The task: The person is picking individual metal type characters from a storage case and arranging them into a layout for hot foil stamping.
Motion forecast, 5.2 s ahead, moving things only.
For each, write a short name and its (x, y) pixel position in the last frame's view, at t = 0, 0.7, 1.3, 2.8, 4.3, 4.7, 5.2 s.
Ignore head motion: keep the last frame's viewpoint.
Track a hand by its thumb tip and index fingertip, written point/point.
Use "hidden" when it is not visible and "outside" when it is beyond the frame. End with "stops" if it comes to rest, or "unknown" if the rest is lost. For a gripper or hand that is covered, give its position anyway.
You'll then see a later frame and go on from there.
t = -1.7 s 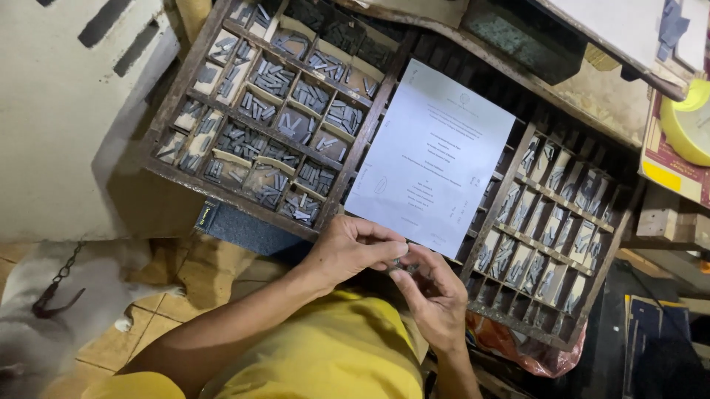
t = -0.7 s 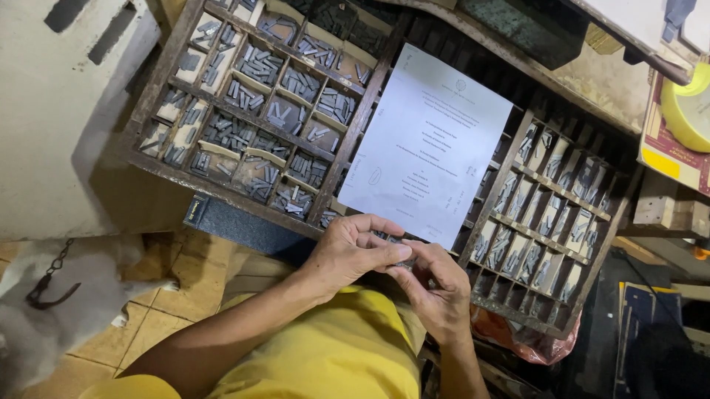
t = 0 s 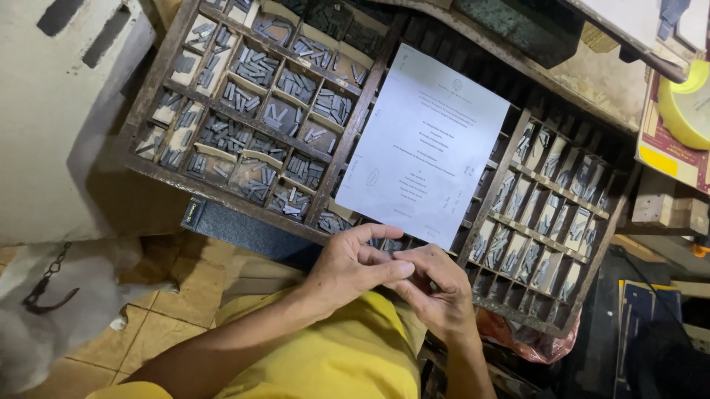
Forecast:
small stack of metal type: (399, 264) (402, 267) (401, 267) (307, 273) (314, 275) stops
left hand: (409, 270)/(405, 237) (408, 280)/(404, 240) (408, 280)/(405, 241) (312, 281)/(318, 263) (318, 281)/(321, 266) (319, 283)/(326, 270) (319, 280)/(326, 270)
right hand: (391, 280)/(398, 253) (394, 283)/(415, 244) (395, 284)/(412, 251) (289, 270)/(304, 212) (327, 227)/(304, 193) (318, 216)/(306, 197) (310, 208)/(297, 197)

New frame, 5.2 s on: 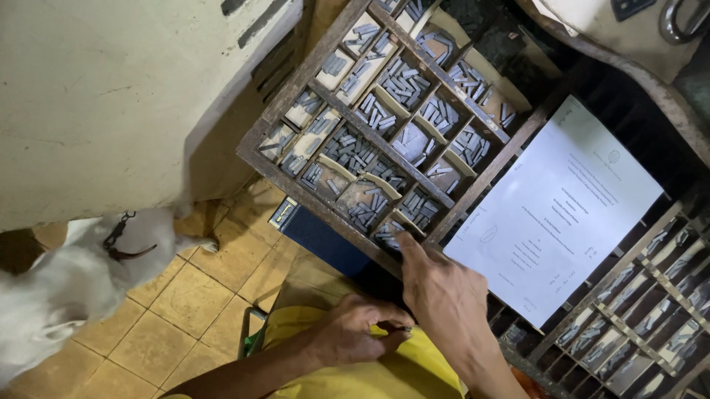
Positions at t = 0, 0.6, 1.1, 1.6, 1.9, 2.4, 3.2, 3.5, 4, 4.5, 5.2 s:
small stack of metal type: (405, 329) (403, 318) (411, 303) (420, 309) (425, 306) (418, 285) (400, 286) (384, 303) stops
gray metal type piece: hidden hidden (431, 260) (440, 262) (439, 267) (439, 275) (440, 270) hidden hidden hidden hidden
left hand: (407, 334)/(414, 323) (408, 323)/(413, 308) (409, 309)/(422, 271) (418, 316)/(432, 271) (422, 314)/(437, 264) (419, 294)/(426, 268) (400, 292)/(409, 275) (381, 309)/(391, 295) (382, 307)/(392, 296) (390, 305)/(398, 294) (384, 308)/(395, 298)
right hand: (416, 255)/(402, 237) (409, 248)/(406, 248) (437, 271)/(431, 259) (448, 274)/(441, 249) (446, 277)/(437, 262) (454, 276)/(450, 274) (445, 276)/(438, 272) (427, 250)/(426, 237) (396, 230)/(396, 227) (425, 268)/(428, 261) (424, 250)/(421, 244)

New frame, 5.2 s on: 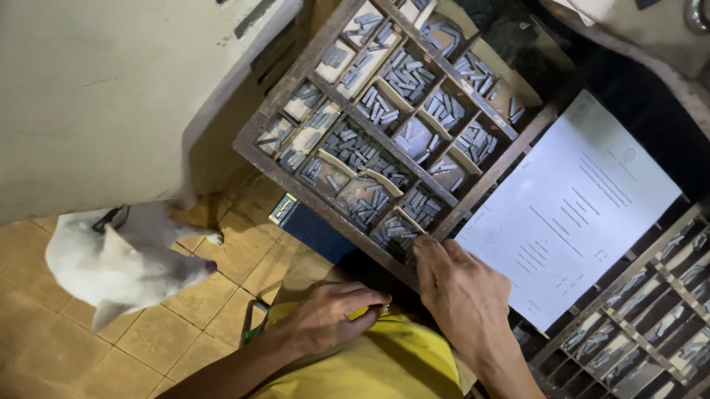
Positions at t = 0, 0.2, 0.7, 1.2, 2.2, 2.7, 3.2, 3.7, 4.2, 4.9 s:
small stack of metal type: (385, 306) (386, 307) (384, 303) (388, 310) (391, 309) (406, 295) (411, 300) (403, 289) (409, 280) (439, 283)
gray metal type piece: hidden hidden hidden hidden hidden (426, 252) (424, 258) (423, 265) (424, 267) (446, 277)
left hand: (380, 309)/(392, 298) (383, 313)/(392, 298) (384, 310)/(392, 299) (386, 314)/(396, 304) (386, 315)/(397, 301) (405, 301)/(407, 252) (409, 309)/(414, 257) (401, 295)/(403, 257) (406, 281)/(411, 264) (436, 287)/(447, 262)
right hand: (422, 251)/(419, 244) (414, 236)/(419, 251) (449, 247)/(442, 234) (426, 278)/(425, 269) (405, 236)/(410, 241) (430, 254)/(427, 264) (427, 268)/(422, 250) (434, 270)/(427, 263) (437, 270)/(433, 272) (454, 290)/(439, 280)

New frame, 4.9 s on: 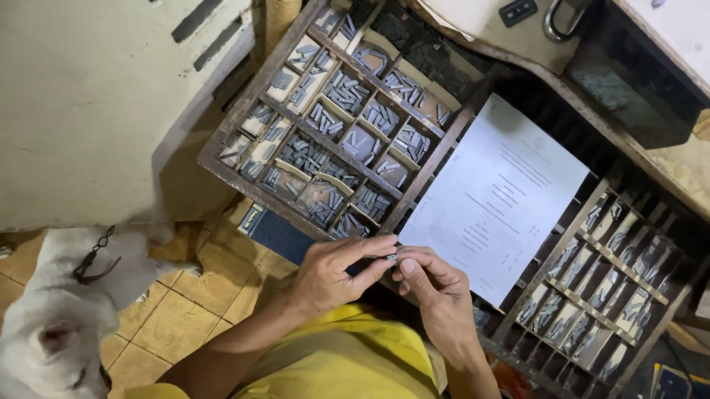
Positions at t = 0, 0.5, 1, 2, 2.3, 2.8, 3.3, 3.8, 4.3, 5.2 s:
small stack of metal type: (390, 257) (396, 263) (437, 258) (628, 262) (626, 263) (631, 263) stops
gray metal type piece: (398, 254) (403, 261) (442, 259) (631, 264) (628, 265) hidden hidden hidden hidden hidden
left hand: (390, 263)/(394, 236) (396, 269)/(400, 244) (437, 261)/(447, 245) (618, 263)/(636, 252) (620, 265)/(637, 252) (614, 267)/(645, 255) (597, 266)/(656, 257) (600, 267)/(653, 256) (602, 266)/(642, 254) (601, 260)/(659, 255)
right hand: (405, 264)/(393, 258) (409, 273)/(399, 263) (446, 271)/(441, 262) (632, 274)/(639, 261) (629, 272)/(631, 261) (637, 272)/(636, 265) (631, 271)/(646, 265) (633, 269)/(641, 260) (631, 266)/(633, 255) (635, 266)/(641, 259)

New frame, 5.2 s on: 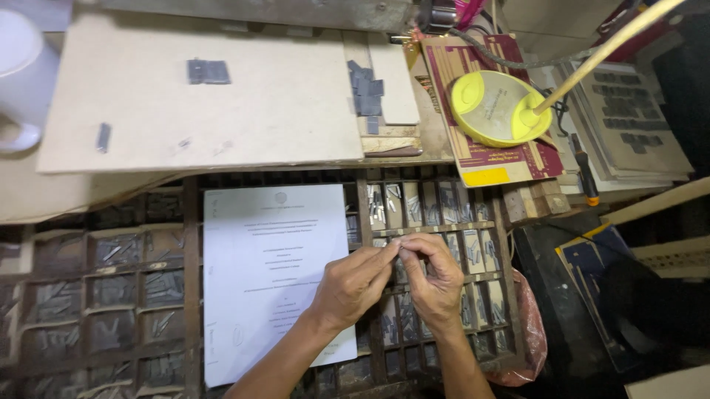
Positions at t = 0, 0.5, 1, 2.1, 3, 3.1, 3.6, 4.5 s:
left hand: (386, 260)/(398, 241) (379, 373)/(381, 360) outside outside/(269, 395) outside outside outside outside
right hand: (405, 252)/(402, 243) (320, 312)/(321, 303) outside (294, 386)/(287, 382) outside/(181, 390) outside outside/(177, 397) (206, 372)/(216, 385)

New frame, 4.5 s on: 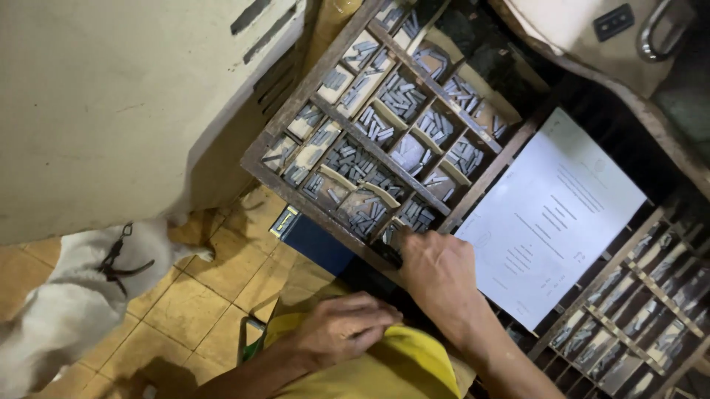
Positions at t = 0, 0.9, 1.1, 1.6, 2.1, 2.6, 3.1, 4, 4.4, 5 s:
small stack of metal type: hidden (392, 283) (377, 271) (394, 274) (406, 286) (437, 281) (438, 283) (650, 313) (653, 308) (642, 307)
gray metal type piece: hidden hidden hidden (431, 269) (444, 280) (443, 282) (447, 282) (655, 317) (657, 311) (645, 309)
left hand: (383, 327)/(400, 318) (394, 289)/(396, 276) (381, 281)/(380, 267) (388, 288)/(400, 277) (399, 289)/(410, 279) (428, 286)/(444, 271) (430, 286)/(443, 275) (631, 309)/(692, 311) (652, 315)/(679, 301) (639, 310)/(664, 302)
right hand: (421, 243)/(417, 257) (409, 253)/(410, 249) (421, 252)/(421, 263) (443, 276)/(429, 267) (454, 284)/(452, 265) (458, 285)/(455, 268) (470, 295)/(461, 278) (653, 326)/(640, 315) (652, 323)/(645, 308) (646, 318)/(638, 306)

